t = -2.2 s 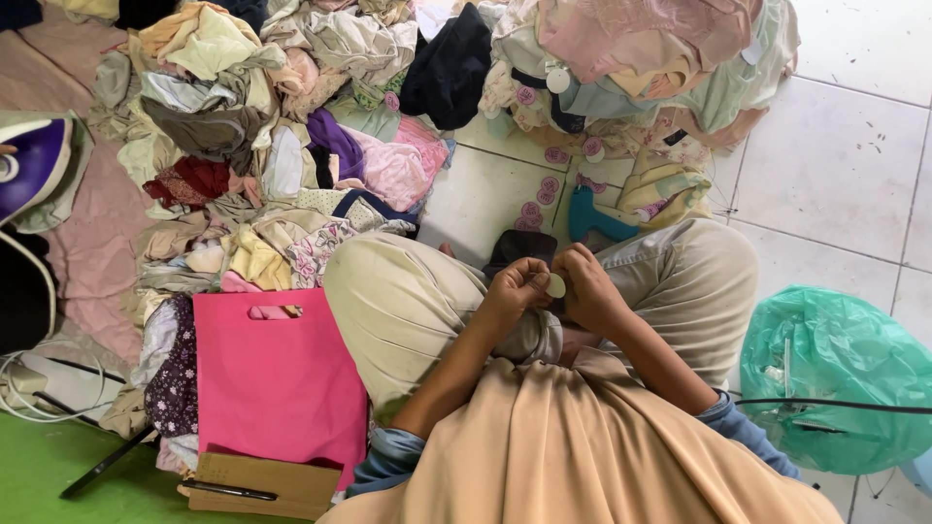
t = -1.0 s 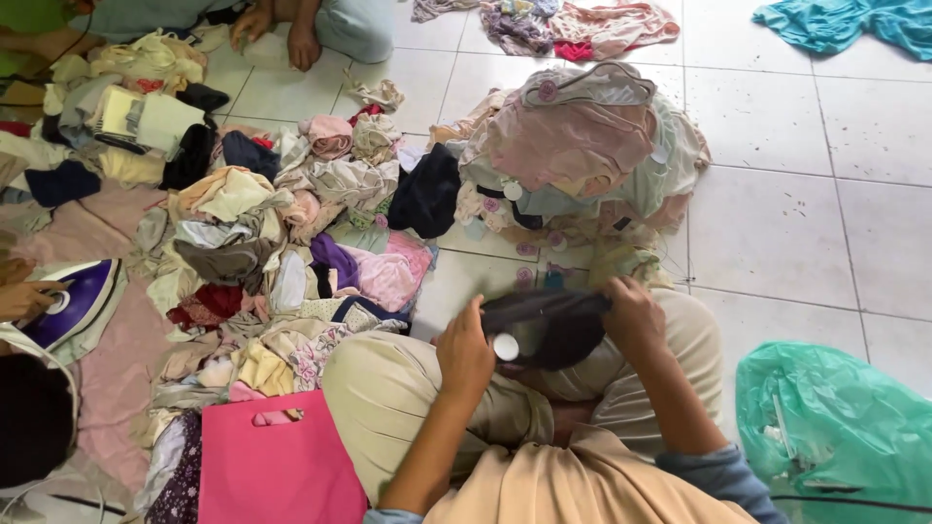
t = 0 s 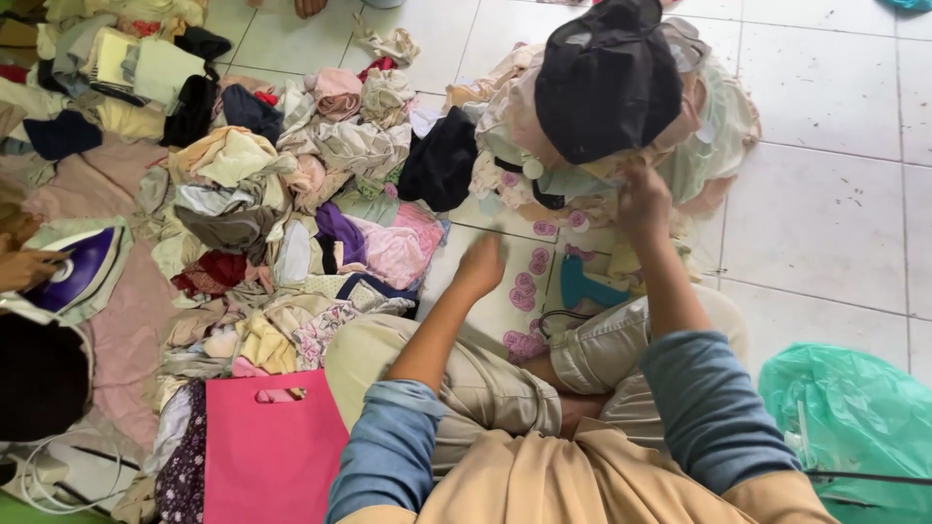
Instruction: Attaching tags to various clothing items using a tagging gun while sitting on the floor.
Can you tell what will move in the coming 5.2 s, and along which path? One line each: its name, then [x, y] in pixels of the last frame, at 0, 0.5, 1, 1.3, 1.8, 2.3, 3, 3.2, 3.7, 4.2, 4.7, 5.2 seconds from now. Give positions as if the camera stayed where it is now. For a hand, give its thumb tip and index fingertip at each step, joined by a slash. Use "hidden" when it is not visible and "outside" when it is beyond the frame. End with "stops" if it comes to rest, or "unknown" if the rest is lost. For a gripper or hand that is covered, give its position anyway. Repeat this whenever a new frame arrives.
pale pink underwear: [393, 253] [393, 253] [393, 245] [391, 240] [381, 251] [391, 240] [346, 288] [413, 351] [539, 353] [563, 327] [561, 342] [594, 297]
left hand: [501, 253]/[501, 237] [389, 257]/[381, 254] [430, 266]/[443, 245] [427, 252]/[427, 254] [424, 227]/[428, 227] [426, 254]/[423, 243] [399, 227]/[409, 217] [414, 239]/[426, 228] [438, 265]/[433, 238] [544, 340]/[524, 252] [472, 273]/[448, 219] [581, 328]/[543, 282]
right hand: [625, 187]/[623, 171] [564, 322]/[565, 326] [560, 322]/[562, 323] [558, 318]/[556, 318] [560, 316]/[563, 318] [561, 320]/[566, 319] [568, 316]/[561, 310] [553, 309]/[549, 295] [595, 276]/[586, 270] [562, 280]/[552, 270] [587, 261]/[580, 250] [608, 222]/[598, 201]

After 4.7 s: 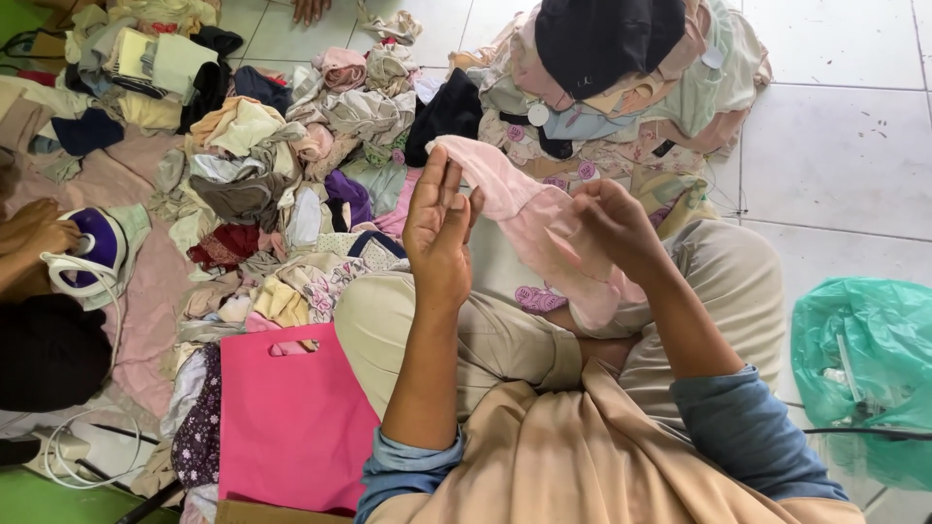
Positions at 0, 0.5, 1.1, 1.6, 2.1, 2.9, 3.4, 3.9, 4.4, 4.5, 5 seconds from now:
pale pink underwear: [542, 226] [570, 173] [587, 194] [557, 201] [442, 232] [471, 213] [519, 217] [475, 250] [484, 238] [486, 242] [467, 243]
blue tagging gun: [602, 243] [602, 243] [602, 243] [602, 243] [580, 230] [569, 220] [610, 209] [524, 260] [549, 266] stops
left hand: [462, 197]/[438, 150] [577, 257]/[534, 209] [473, 227]/[475, 200] [440, 220]/[428, 216] [374, 216]/[382, 223] [492, 243]/[483, 230] [504, 202]/[494, 191] [435, 220]/[428, 216] [463, 224]/[465, 225] [469, 227]/[472, 227] [488, 233]/[480, 225]
right hand: [582, 200]/[575, 194] [595, 148]/[585, 132] [677, 139]/[670, 139] [645, 131]/[652, 138] [577, 264]/[582, 248] [580, 243]/[583, 214] [589, 223]/[599, 208] [538, 276]/[534, 239] [562, 241]/[555, 231] [563, 230]/[558, 212] [559, 220]/[558, 215]

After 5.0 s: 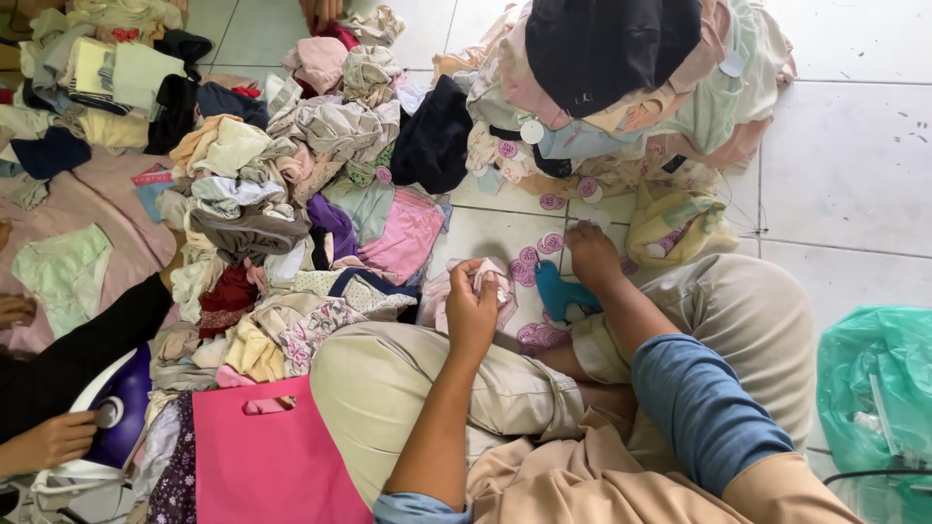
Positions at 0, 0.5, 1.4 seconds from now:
strip of clear plastic tag fasteners: [585, 221] [536, 259] [561, 278]
left hand: [493, 277]/[484, 265] [531, 283]/[532, 274] [553, 308]/[547, 299]
right hand: [574, 240]/[573, 233] [543, 284]/[532, 281] [548, 296]/[547, 290]

